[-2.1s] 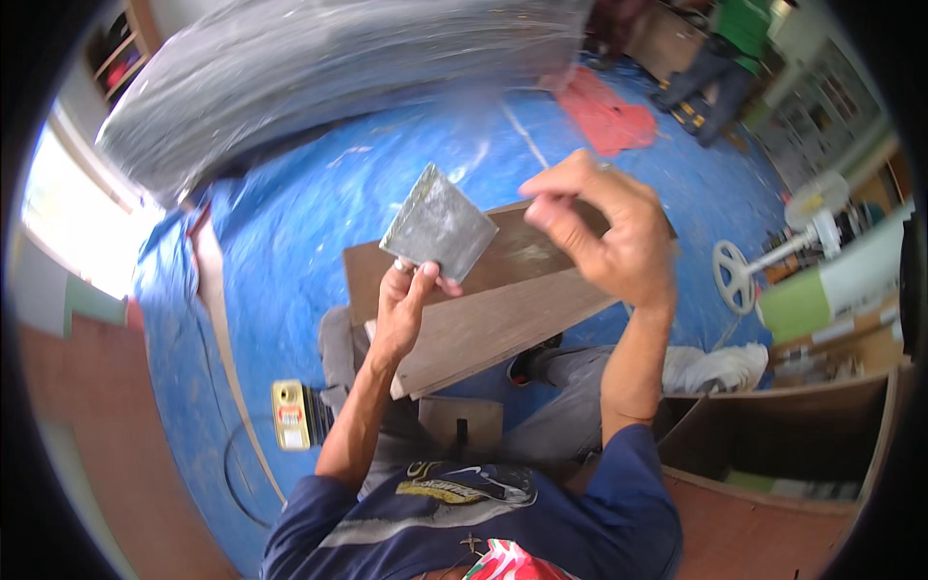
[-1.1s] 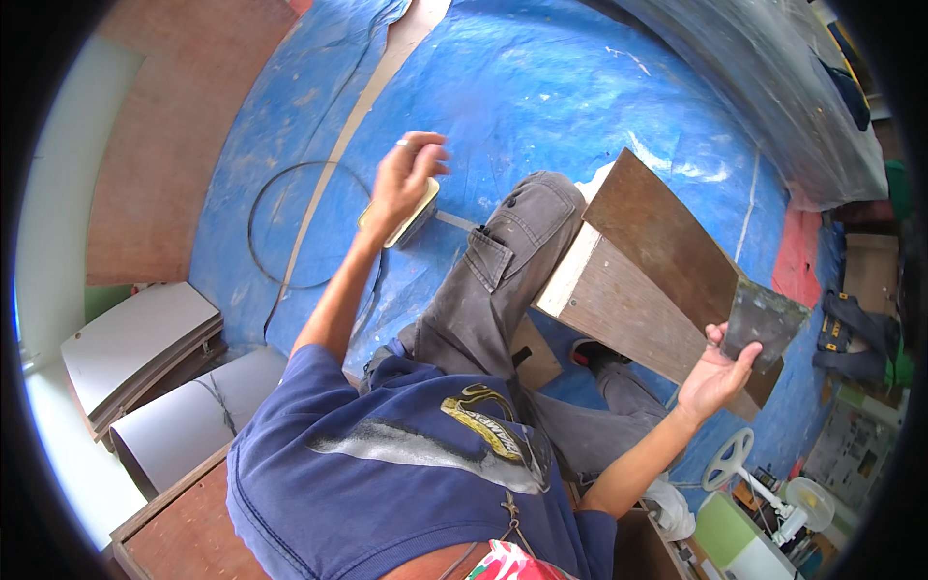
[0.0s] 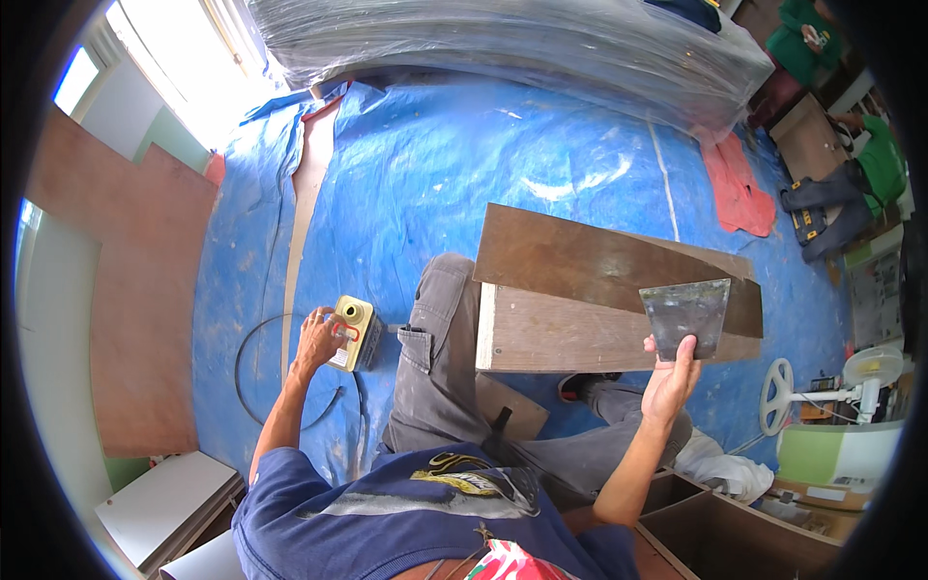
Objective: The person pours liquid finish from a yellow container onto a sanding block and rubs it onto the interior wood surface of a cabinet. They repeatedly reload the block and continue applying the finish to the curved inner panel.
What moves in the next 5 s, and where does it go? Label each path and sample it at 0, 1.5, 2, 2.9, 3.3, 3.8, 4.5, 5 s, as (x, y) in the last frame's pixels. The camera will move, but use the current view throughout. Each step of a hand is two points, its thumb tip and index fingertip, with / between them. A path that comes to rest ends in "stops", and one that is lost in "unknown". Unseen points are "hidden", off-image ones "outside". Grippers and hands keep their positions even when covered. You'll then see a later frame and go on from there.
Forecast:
flat square metal scraper: (686, 318) (693, 321) (694, 335) (683, 329) (679, 325) (668, 322) (660, 316) (728, 322)
yellow-topped rectangular can: (354, 335) (366, 331) (365, 327) (365, 324) (361, 320) (353, 312) stops
left hand: (342, 341)/(341, 320) (370, 342)/(359, 344) (389, 348)/(373, 335) (398, 349)/(372, 333) (377, 349)/(368, 332) (365, 338)/(362, 332) (362, 337)/(359, 331) (372, 339)/(370, 328)
right hand: (695, 339)/(677, 324) (701, 342)/(681, 329) (697, 361)/(688, 344) (691, 351)/(674, 342) (685, 347)/(670, 340) (677, 346)/(651, 342) (668, 337)/(644, 336) (734, 355)/(718, 335)

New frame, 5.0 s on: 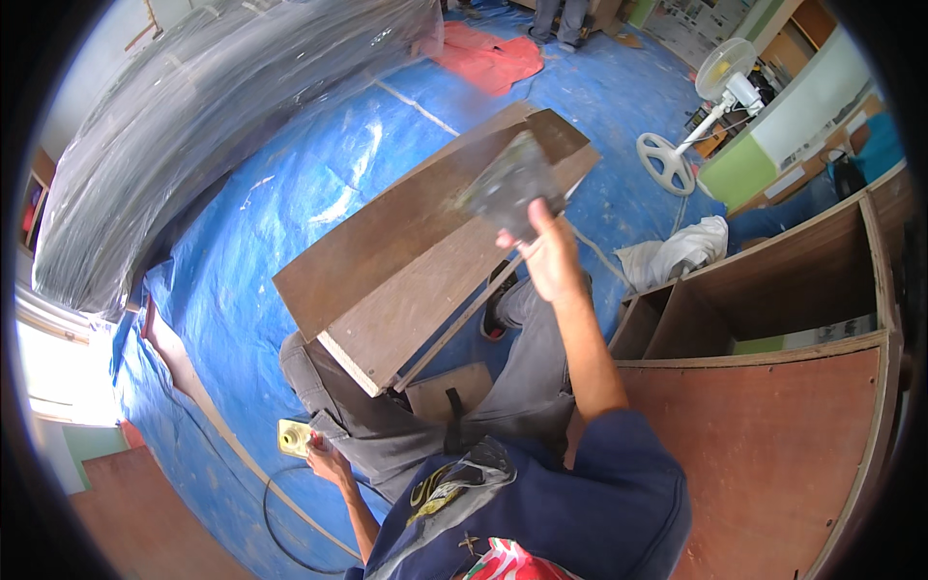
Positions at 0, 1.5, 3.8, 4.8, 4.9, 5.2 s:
flat square metal scraper: (513, 186) (380, 194) (163, 455) (168, 91) (173, 87) (225, 49)
yellow-topped rectangular can: (297, 438) (327, 481) (169, 460) (185, 85) (191, 81) (249, 48)
left hand: (326, 444)/(318, 439) (328, 492)/(344, 501) (161, 476)/(165, 462) (151, 94)/(168, 96) (155, 89)/(173, 92) (204, 43)/(226, 53)
right hand: (544, 205)/(517, 203) (392, 194)/(387, 212) (391, 290)/(399, 285) (361, 236)/(395, 264) (357, 240)/(391, 269) (402, 192)/(446, 224)

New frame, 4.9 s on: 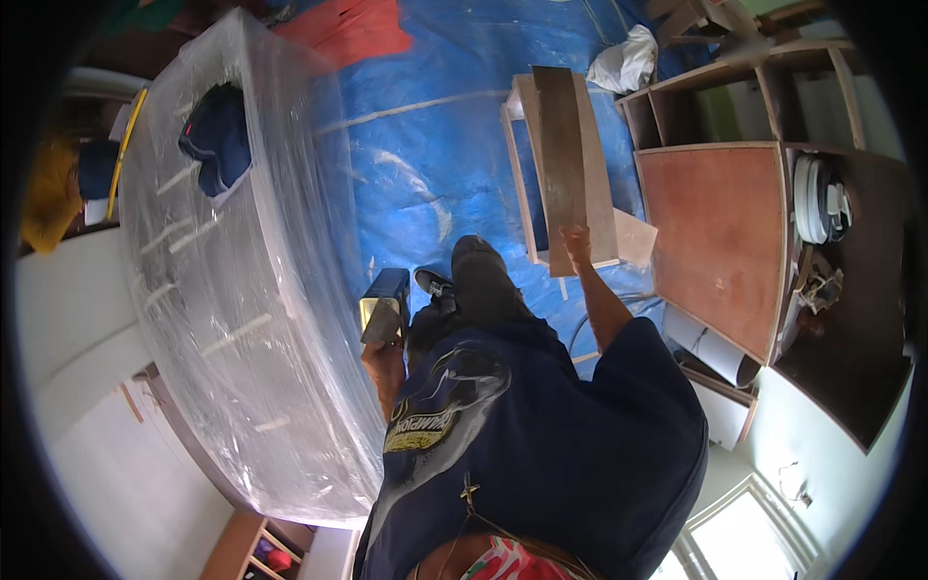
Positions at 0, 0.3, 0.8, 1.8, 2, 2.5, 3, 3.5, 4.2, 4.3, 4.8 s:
flat square metal scraper: (381, 322) (380, 262) (404, 187) (424, 117) (425, 88) outside outside outside hidden hidden hidden
yellow-topped rectangular can: (386, 302) (389, 238) (420, 156) (433, 101) (433, 74) outside outside outside hidden hidden hidden
dark brown laminate strip: (558, 167) (558, 167) (558, 167) (555, 154) (568, 142) outside outside hidden hidden hidden hidden
left hand: (382, 342)/(381, 323) (371, 284)/(376, 262) (394, 196)/(396, 185) (415, 119)/(418, 117) (415, 92)/(423, 86) outside outside outside unknown
right hand: (555, 224)/(573, 217) (552, 187)/(579, 179) (546, 138)/(581, 129) (573, 145)/(577, 147) (584, 128)/(585, 130) outside outside unknown

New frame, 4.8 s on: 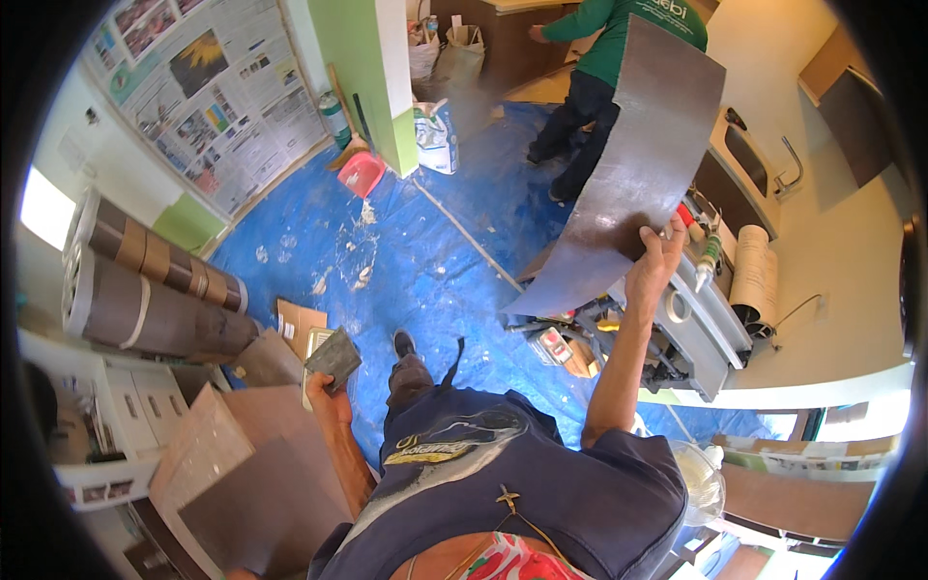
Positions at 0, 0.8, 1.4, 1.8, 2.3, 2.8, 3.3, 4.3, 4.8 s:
flat square metal scraper: (334, 358) (424, 123) (500, 90) (497, 85) (478, 77) (494, 78) (542, 66) (534, 59) (505, 47)
yellow-topped rectangular can: (319, 360) (416, 113) (499, 82) (494, 77) (468, 69) (488, 71) (549, 63) (531, 53) (494, 43)
dark brown laminate strip: (639, 181) (651, 94) (682, 84) (683, 76) (666, 43) (678, 49) (705, 72) (686, 30) outside
left hand: (325, 377)/(322, 358) (409, 124)/(416, 118) (490, 84)/(501, 87) (488, 79)/(500, 85) (470, 73)/(478, 75) (486, 74)/(493, 76) (535, 60)/(541, 64) (528, 53)/(536, 59) (500, 44)/(503, 46)
right hand: (647, 230)/(668, 209) (644, 115)/(666, 116) (664, 99)/(686, 104) (658, 83)/(682, 90) (642, 53)/(668, 61) (653, 58)/(675, 64) (684, 80)/(705, 90) (648, 33)/(672, 41) outside

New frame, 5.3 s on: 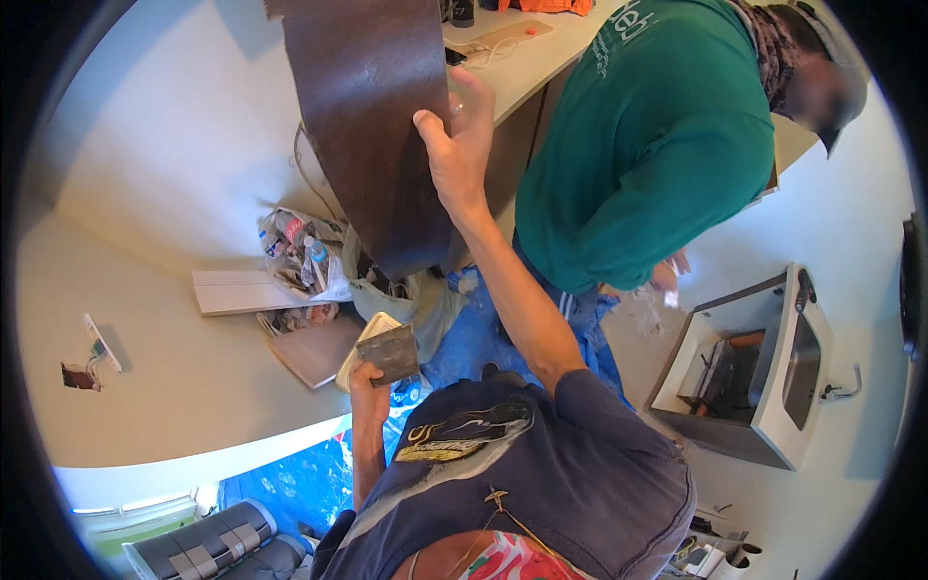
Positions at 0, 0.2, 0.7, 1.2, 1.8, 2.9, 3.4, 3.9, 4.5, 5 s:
flat square metal scraper: (389, 355) (395, 319) (464, 211) (518, 154) (586, 97) (661, 33) (657, 24) (650, 19) stops
yellow-topped rectangular can: (370, 345) (377, 306) (449, 189) (499, 136) (573, 85) (654, 24) (647, 17) (643, 14) (638, 17) (638, 23)
dark brown laminate strip: (374, 116) (421, 94) (538, 49) (670, 62) (718, 69) (746, 31) (749, 3) outside hidden hidden
left hand: (377, 371)/(380, 337) (380, 340)/(384, 304) (444, 219)/(461, 195) (499, 150)/(516, 144) (576, 94)/(584, 91) (652, 27)/(659, 30) (652, 21)/(653, 21) (649, 17)/(642, 16) (643, 20)/(637, 18) (648, 23)/(635, 24)
right hand: (423, 112)/(458, 71) (459, 74)/(492, 45) (570, 37)/(599, 29) (692, 60)/(718, 64) (726, 80)/(742, 82) (753, 32)/(766, 34) outside outside outside unknown

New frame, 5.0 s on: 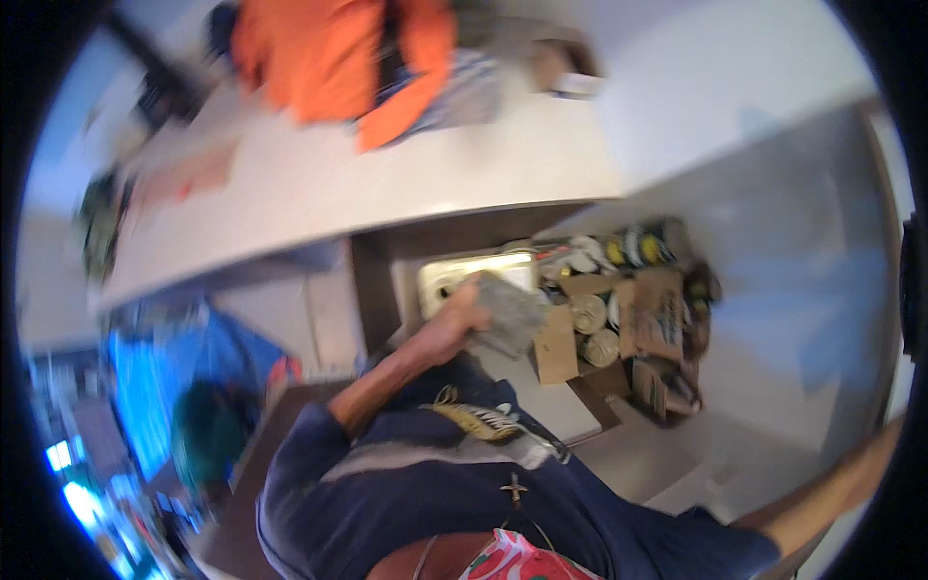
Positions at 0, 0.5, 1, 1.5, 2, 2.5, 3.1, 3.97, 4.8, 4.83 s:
flat square metal scraper: (508, 313) (434, 344) (233, 390) (227, 406) (265, 416) (282, 402) (289, 347) (327, 263) (312, 244) (311, 243)
yellow-topped rectangular can: (471, 286) (391, 318) (210, 371) (212, 405) (252, 404) (267, 401) (275, 347) (313, 298) (308, 290) (306, 289)
cabinet door with brown front and white back: (266, 268) (266, 268) (266, 268) (252, 257) (238, 289) (217, 318) (211, 326) stops
white hinged cabinet door: (374, 292) (374, 292) (354, 288) (332, 292) stops
left hand: (484, 315)/(489, 272) (406, 359)/(411, 303) (223, 417)/(219, 362) (223, 418)/(220, 396) (259, 426)/(259, 408) (275, 410)/(277, 395) (283, 354)/(286, 344) (321, 294)/(320, 295) (314, 298)/(313, 298) (313, 299)/(312, 299)

